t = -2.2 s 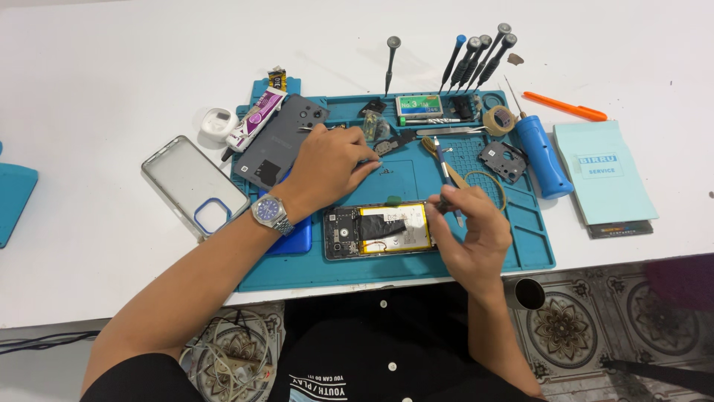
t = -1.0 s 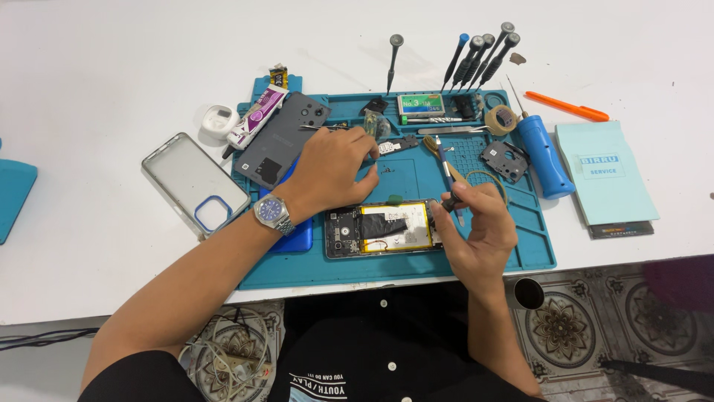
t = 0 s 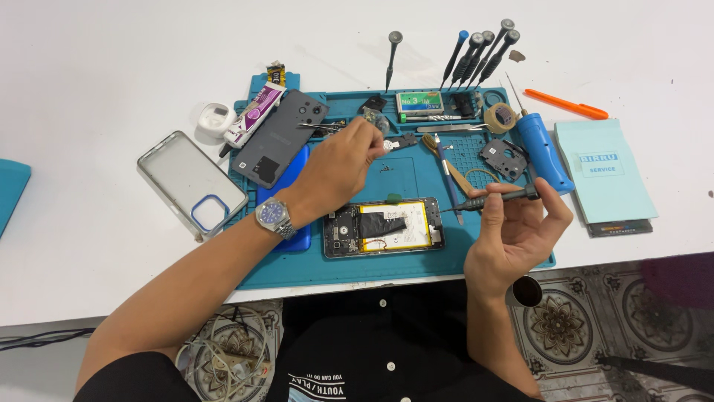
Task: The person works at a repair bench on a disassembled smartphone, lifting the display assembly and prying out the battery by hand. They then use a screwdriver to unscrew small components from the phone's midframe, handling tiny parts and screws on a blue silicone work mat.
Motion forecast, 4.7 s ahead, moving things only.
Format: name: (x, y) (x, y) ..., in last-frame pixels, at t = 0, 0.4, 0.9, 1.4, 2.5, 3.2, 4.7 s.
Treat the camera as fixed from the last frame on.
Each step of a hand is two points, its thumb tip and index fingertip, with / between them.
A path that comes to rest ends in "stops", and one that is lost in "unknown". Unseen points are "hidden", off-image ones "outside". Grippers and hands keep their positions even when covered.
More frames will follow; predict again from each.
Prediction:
dark gray precision screwdriver: (489, 201) (487, 201) (470, 213) (462, 214) (384, 186) (366, 189) (356, 186)
left hand: (381, 151)/(373, 147) (409, 181)/(401, 174) (412, 195)/(411, 202) (413, 197)/(405, 211) (340, 99)/(355, 139) (344, 102)/(360, 142) (344, 102)/(361, 143)
right hand: (493, 196)/(533, 186) (488, 196)/(526, 185) (471, 215)/(521, 215) (463, 219)/(507, 223) (372, 191)/(396, 171) (359, 192)/(375, 176) (358, 200)/(365, 171)

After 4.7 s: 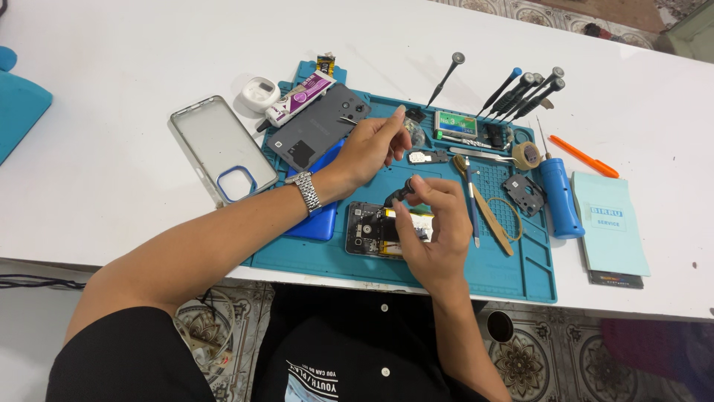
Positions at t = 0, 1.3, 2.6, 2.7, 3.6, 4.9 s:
dark gray precision screwdriver: (402, 193) (406, 197) (447, 194) (459, 192) (455, 189) (391, 204)
left hand: (399, 112)/(403, 154) (387, 175)/(386, 170) (421, 157)/(399, 180) (420, 159)/(396, 181) (422, 165)/(400, 186) (421, 147)/(413, 182)
right hand: (398, 207)/(416, 181) (394, 206)/(417, 183) (440, 198)/(483, 201) (455, 200)/(496, 209) (449, 196)/(491, 199) (394, 212)/(418, 197)

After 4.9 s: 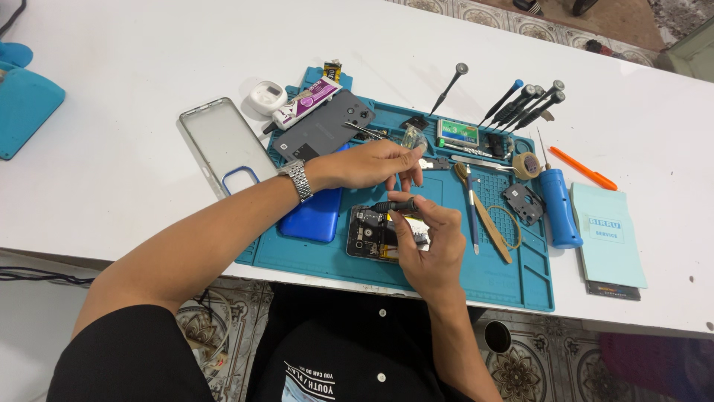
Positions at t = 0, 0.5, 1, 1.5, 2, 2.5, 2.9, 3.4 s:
right hand: (394, 215)/(417, 200) (396, 215)/(421, 199) (397, 214)/(421, 200) (396, 213)/(419, 198) (396, 212)/(419, 197) (394, 213)/(418, 200) (391, 213)/(411, 197) (375, 222)/(398, 191)

